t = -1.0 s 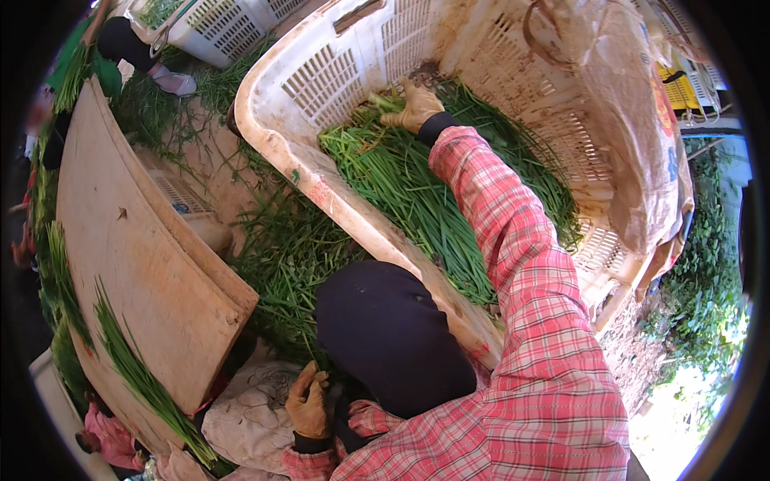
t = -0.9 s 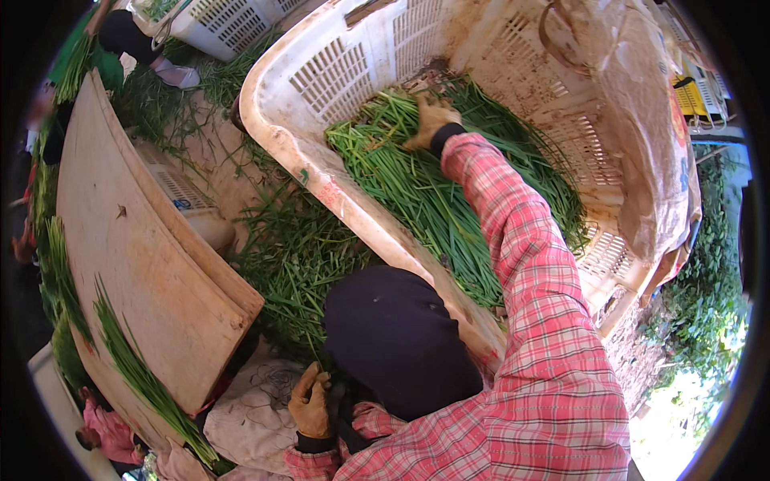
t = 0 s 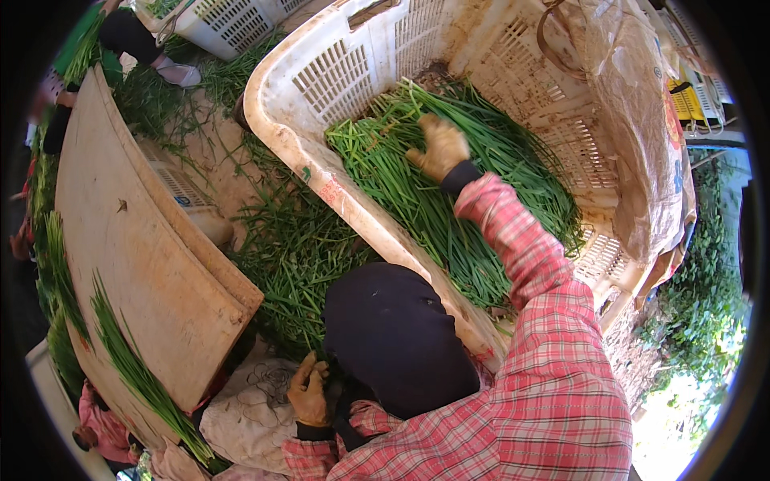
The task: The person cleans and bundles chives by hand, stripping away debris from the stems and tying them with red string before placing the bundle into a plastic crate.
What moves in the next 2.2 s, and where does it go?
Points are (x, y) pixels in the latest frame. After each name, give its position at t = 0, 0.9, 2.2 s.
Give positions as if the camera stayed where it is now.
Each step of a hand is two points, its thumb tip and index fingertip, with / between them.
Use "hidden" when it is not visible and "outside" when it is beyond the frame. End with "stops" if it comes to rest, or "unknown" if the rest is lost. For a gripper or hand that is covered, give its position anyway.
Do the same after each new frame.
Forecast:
large bunch of green chives: (419, 162) (441, 146) hidden
left hand: (316, 371)/(313, 356) (305, 367)/(298, 347) unknown
right hand: (410, 158)/(426, 123) (468, 177)/(469, 142) unknown

